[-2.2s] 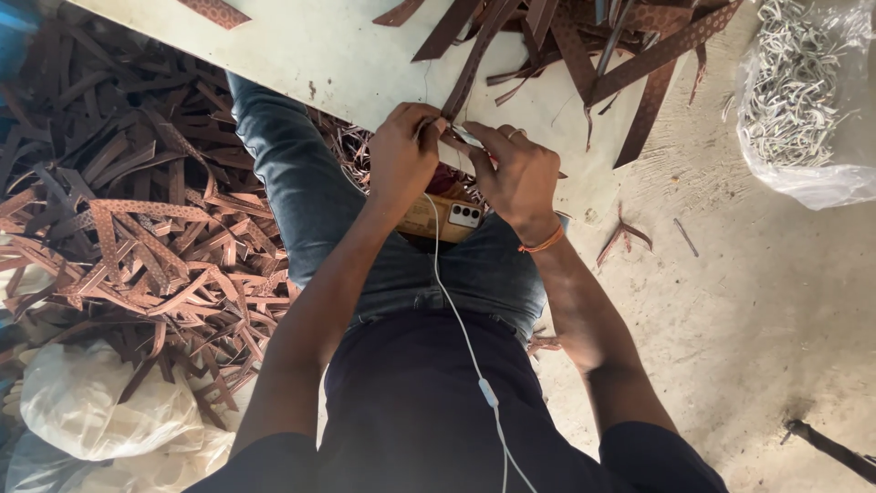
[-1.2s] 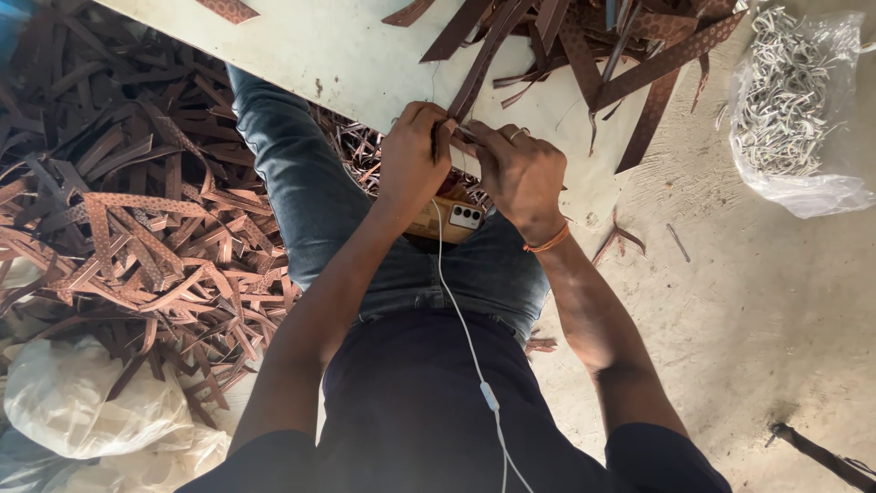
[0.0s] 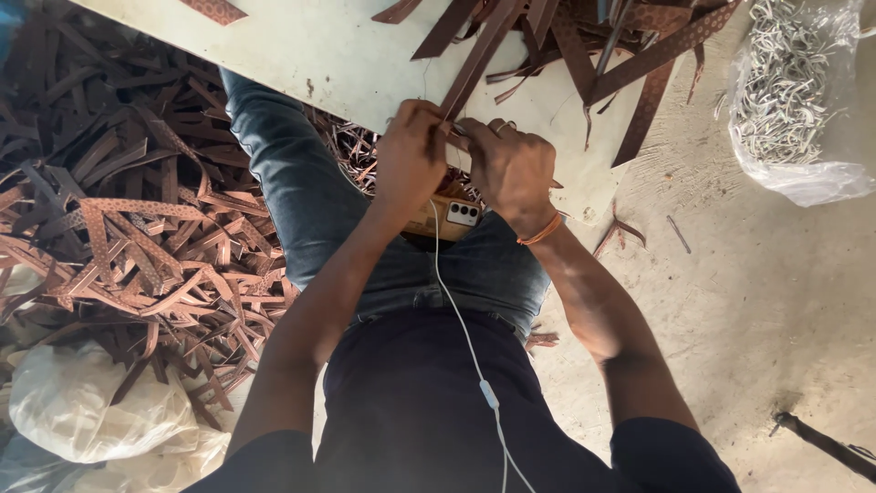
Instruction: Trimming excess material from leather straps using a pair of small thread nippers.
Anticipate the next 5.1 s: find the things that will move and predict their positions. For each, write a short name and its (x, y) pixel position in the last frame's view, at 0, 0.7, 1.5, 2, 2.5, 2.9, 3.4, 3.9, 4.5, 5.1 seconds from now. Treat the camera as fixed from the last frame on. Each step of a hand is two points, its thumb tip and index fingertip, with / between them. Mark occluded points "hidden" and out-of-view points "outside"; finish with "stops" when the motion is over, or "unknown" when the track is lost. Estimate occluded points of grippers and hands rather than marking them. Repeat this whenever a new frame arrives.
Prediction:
left hand: (442, 127)/(441, 125) (443, 133)/(444, 127) (438, 135)/(439, 126) (438, 137)/(439, 125) (432, 129)/(433, 122) (427, 120)/(426, 115) (423, 118)/(423, 112) (423, 119)/(422, 115) (413, 111)/(417, 110) (412, 109)/(416, 111)

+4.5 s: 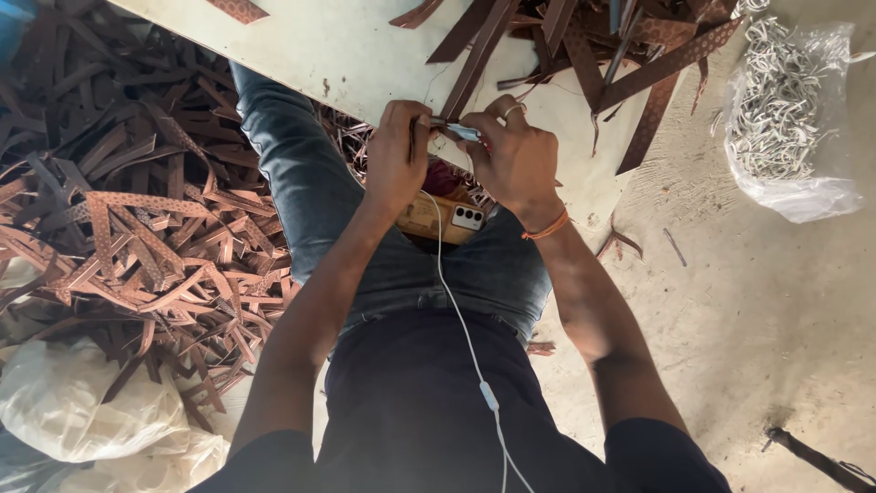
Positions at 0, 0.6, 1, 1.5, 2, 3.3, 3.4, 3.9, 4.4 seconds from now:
red-handled metal thread nippers: (465, 133) (464, 130) (465, 128) (467, 129) (463, 131) (465, 162) (476, 174) (313, 210) (645, 107)
brown V-shaped leather strap: (450, 114) (450, 111) (451, 110) (452, 110) (449, 111) (457, 132) (458, 142) (205, 168) hidden
left hand: (423, 113)/(427, 113) (422, 112)/(426, 113) (421, 116)/(425, 113) (417, 117)/(422, 115) (411, 111)/(420, 112) (393, 136)/(406, 130) (337, 136)/(347, 125) (367, 152)/(373, 148) (392, 159)/(395, 162)
right hand: (463, 141)/(468, 123) (460, 139)/(463, 123) (461, 134)/(465, 120) (460, 136)/(465, 121) (462, 138)/(462, 124) (449, 164)/(468, 149) (462, 171)/(477, 160) (329, 217)/(310, 139) (623, 94)/(647, 87)

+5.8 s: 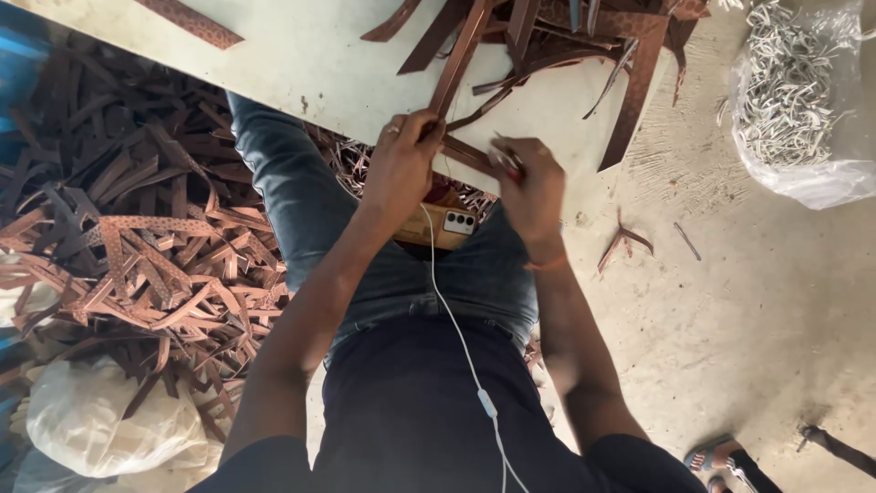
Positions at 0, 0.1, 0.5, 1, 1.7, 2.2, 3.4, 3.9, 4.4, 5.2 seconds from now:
red-handled metal thread nippers: (506, 162) (492, 145) (486, 131) (492, 144) (464, 148) (463, 148) (461, 145) stops
left hand: (437, 150)/(442, 124) (438, 146)/(441, 125) (441, 147)/(434, 128) (432, 133)/(435, 132) (439, 131)/(435, 135) (428, 130)/(431, 128) (420, 136)/(425, 129) (415, 125)/(423, 126) (419, 134)/(426, 129) (413, 139)/(415, 129)
right hand: (502, 154)/(504, 135) (486, 144)/(488, 122) (455, 126)/(464, 120) (466, 149)/(480, 120) (464, 152)/(466, 139) (462, 152)/(467, 142) (460, 149)/(462, 136) (455, 145)/(457, 138) (456, 142)/(458, 131) (453, 149)/(455, 137)

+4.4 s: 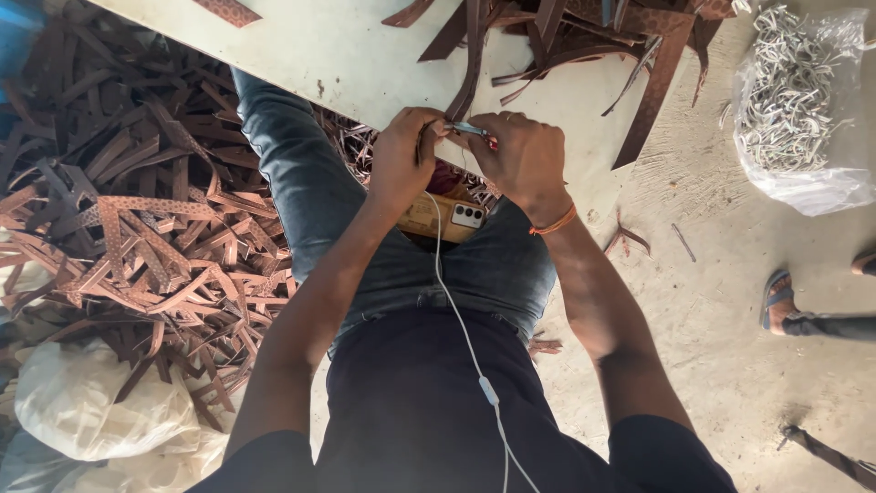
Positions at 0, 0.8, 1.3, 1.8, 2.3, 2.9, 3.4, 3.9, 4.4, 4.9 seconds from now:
left hand: (433, 125)/(440, 120) (426, 129)/(429, 118) (422, 126)/(424, 121) (441, 120)/(435, 114) (434, 133)/(426, 124) (444, 146)/(438, 132) (428, 133)/(425, 119) (426, 131)/(423, 118) (424, 133)/(423, 118) (423, 138)/(422, 124)
right hand: (471, 133)/(473, 123) (468, 141)/(470, 128) (463, 138)/(468, 127) (455, 142)/(456, 130) (461, 137)/(468, 125) (462, 135)/(465, 125) (460, 138)/(466, 126) (456, 138)/(461, 129) (455, 137)/(459, 127) (462, 134)/(470, 121)

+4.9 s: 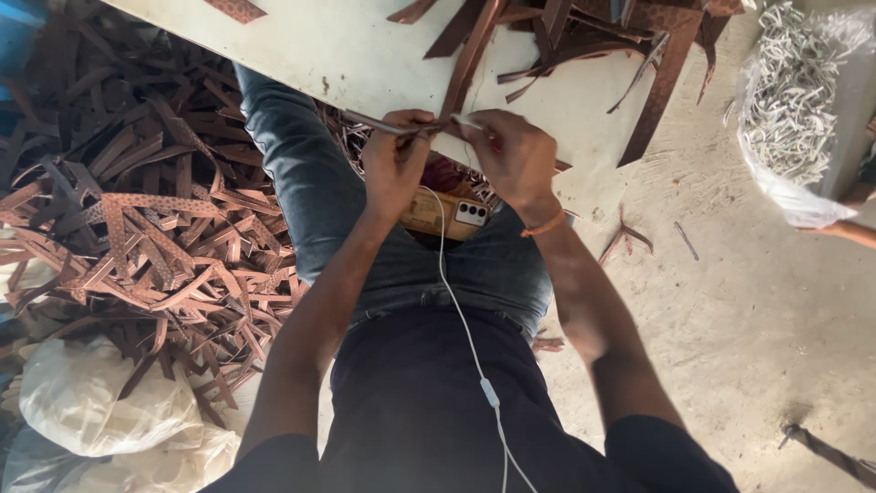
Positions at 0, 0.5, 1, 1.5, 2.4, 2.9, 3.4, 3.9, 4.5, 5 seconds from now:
red-handled metal thread nippers: (472, 123) (464, 175) (441, 195) (444, 201) (517, 188) (557, 181) (498, 166) (502, 165) (480, 141) (532, 137)
brown V-shaped leather strap: (449, 116) (424, 151) (424, 147) (427, 154) hidden hidden hidden hidden hidden hidden
brown V-shaped leather strap: (683, 21) (683, 21) (683, 21) (683, 21) (683, 21) (510, 118) (447, 129) (462, 101) (458, 101) (462, 113)
left hand: (426, 137)/(426, 122) (384, 156)/(390, 146) (388, 151)/(396, 152) (388, 146)/(396, 148) (363, 130)/(369, 121) (410, 189)/(411, 185) (461, 133)/(440, 109) (463, 117)/(461, 97) (464, 140)/(456, 114) (458, 123)/(452, 118)
right hand: (466, 133)/(474, 119) (467, 188)/(468, 156) (437, 203)/(442, 154) (432, 209)/(437, 160) (621, 112)/(620, 102) (568, 162)/(567, 139) (491, 169)/(504, 145) (495, 171)/(504, 146) (489, 139)/(487, 119) (502, 135)/(518, 104)

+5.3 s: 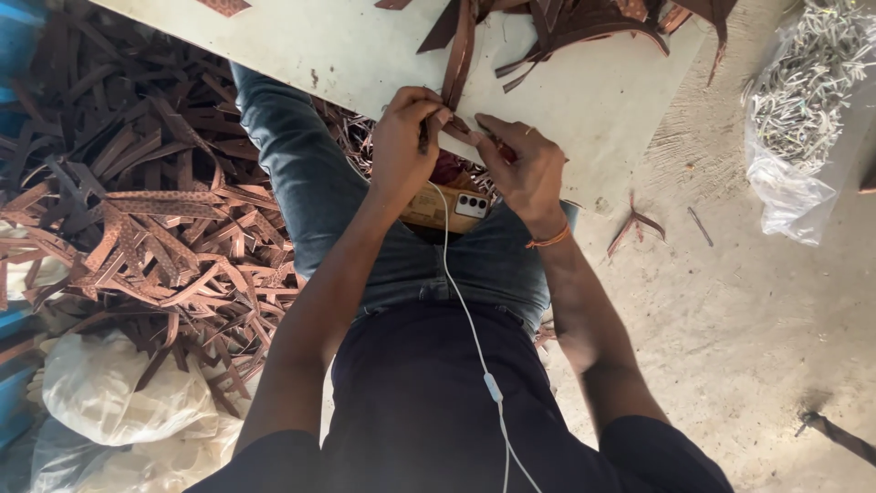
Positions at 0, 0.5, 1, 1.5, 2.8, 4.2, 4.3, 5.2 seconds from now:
red-handled metal thread nippers: (498, 144) (462, 122) (465, 126) (471, 126) (456, 123) (456, 115) (460, 124) (446, 123)
left hand: (440, 112)/(443, 110) (444, 115)/(444, 114) (438, 113)/(437, 113) (437, 115)/(437, 112) (429, 153)/(436, 127) (412, 113)/(417, 110) stops
right hand: (475, 134)/(483, 112) (464, 126)/(466, 110) (473, 133)/(473, 116) (469, 125)/(470, 116) (454, 127)/(455, 114) (455, 118)/(454, 110) (455, 123)/(456, 113) (442, 128)/(447, 117)

